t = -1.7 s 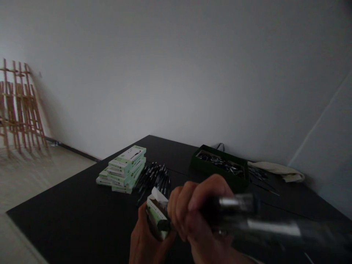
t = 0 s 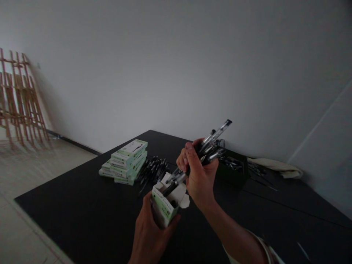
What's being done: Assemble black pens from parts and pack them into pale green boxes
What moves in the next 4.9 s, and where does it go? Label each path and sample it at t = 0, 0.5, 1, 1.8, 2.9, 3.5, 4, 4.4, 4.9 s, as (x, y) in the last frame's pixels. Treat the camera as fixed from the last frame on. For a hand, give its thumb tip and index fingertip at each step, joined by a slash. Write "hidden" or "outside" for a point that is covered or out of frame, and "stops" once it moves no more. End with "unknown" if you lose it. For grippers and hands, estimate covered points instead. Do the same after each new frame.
pale green pen box: (165, 205) (163, 207) (163, 209) (158, 203) (164, 218) (163, 214) (163, 211) (167, 209) (174, 215)
bunch of black pens: (198, 157) (188, 163) (177, 186) hidden hidden hidden hidden hidden hidden
left hand: (173, 211)/(156, 192) (173, 212)/(156, 193) (175, 211)/(157, 193) (169, 209)/(154, 193) (172, 214)/(152, 198) (174, 214)/(154, 196) (173, 214)/(154, 196) (176, 215)/(153, 191) (180, 220)/(153, 191)
right hand: (187, 144)/(192, 149) (173, 157)/(178, 160) (156, 191)/(158, 189) (165, 196)/(163, 194) (206, 179)/(210, 180) (172, 195)/(168, 198) (179, 199)/(166, 188) (176, 202)/(169, 185) (190, 191)/(178, 191)

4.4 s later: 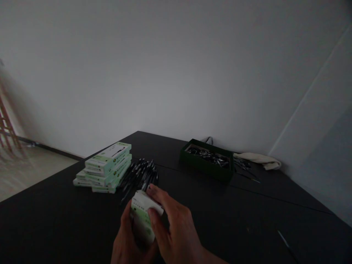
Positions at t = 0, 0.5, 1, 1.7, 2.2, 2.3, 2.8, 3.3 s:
pale green pen box: (144, 219) (150, 226) (153, 225) (148, 221) (155, 224) (155, 225) (154, 225) (160, 227)
left hand: (156, 223)/(132, 199) (160, 229)/(131, 200) (161, 232)/(137, 201) (159, 225)/(144, 198) (162, 227)/(147, 202) (163, 228)/(148, 202) (164, 233)/(146, 205) (168, 235)/(155, 212)
right hand: (152, 211)/(145, 192) (166, 197)/(153, 198) (152, 227)/(157, 199) (152, 224)/(144, 194) (157, 212)/(154, 204) (158, 213)/(154, 206) (159, 209)/(149, 201) (161, 203)/(158, 198)

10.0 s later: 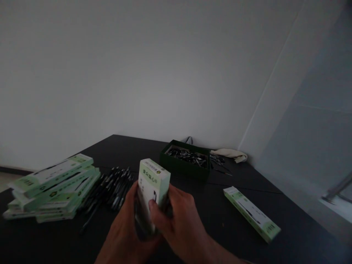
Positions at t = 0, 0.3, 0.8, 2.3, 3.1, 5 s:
pale green pen box: (151, 195) (145, 198) (149, 206) (120, 182) (153, 205) (35, 176)
bunch of black pens: hidden hidden hidden (142, 186) (216, 165) hidden
pile of black pens: (109, 191) (109, 191) (109, 191) (109, 191) (109, 191) (120, 188)
left hand: (155, 221)/(138, 182) (147, 208)/(138, 185) (144, 215)/(139, 192) (135, 190)/(113, 176) (161, 215)/(147, 194) (71, 168)/(30, 171)
right hand: (150, 203)/(148, 198) (143, 201)/(147, 194) (159, 193)/(164, 205) (142, 190)/(146, 185) (201, 158)/(201, 161) (133, 180)/(136, 173)

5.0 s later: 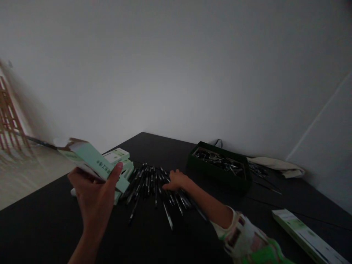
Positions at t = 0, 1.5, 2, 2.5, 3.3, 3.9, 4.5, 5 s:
pale green pen box: (96, 166) hidden (179, 191) (191, 206) (203, 222) (203, 223) (198, 220) (200, 220)
pile of black pens: (153, 185) (210, 237) outside stops
bunch of black pens: hidden hidden (221, 203) (223, 205) (320, 183) (349, 182) (258, 170) (259, 186)
right hand: (165, 178)/(167, 172) (194, 210)/(195, 193) (219, 197)/(220, 191) (219, 202)/(220, 197) (306, 170)/(307, 192) (330, 174)/(337, 211) (242, 177)/(239, 191) (238, 182)/(242, 192)

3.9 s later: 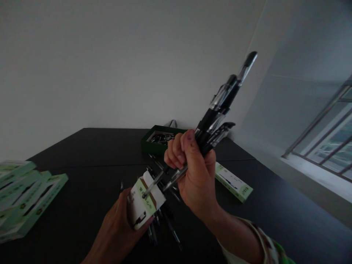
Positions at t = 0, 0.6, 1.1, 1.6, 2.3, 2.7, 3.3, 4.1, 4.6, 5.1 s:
pale green pen box: (144, 202) (139, 202) (140, 201) (140, 201) (136, 201) (127, 200) (122, 198) (120, 196) (107, 187) (119, 190)
bunch of black pens: (205, 132) (166, 141) (165, 155) (162, 159) (145, 180) hidden hidden hidden hidden hidden
small bunch of black pens: hidden hidden hidden hidden hidden hidden hidden hidden (158, 187) (173, 189)
left hand: (148, 212)/(134, 192) (147, 210)/(133, 190) (145, 210)/(134, 190) (146, 210)/(134, 191) (146, 207)/(131, 190) (144, 207)/(128, 192) (138, 204)/(119, 188) (135, 200)/(116, 188) (127, 189)/(101, 183) (134, 194)/(111, 183)
right hand: (187, 129)/(191, 158) (144, 152)/(144, 167) (138, 158)/(145, 166) (142, 160)/(147, 168) (125, 186)/(121, 167) (127, 187)/(114, 185) (132, 196)/(117, 180) (126, 187)/(118, 175) (152, 193)/(154, 186) unknown

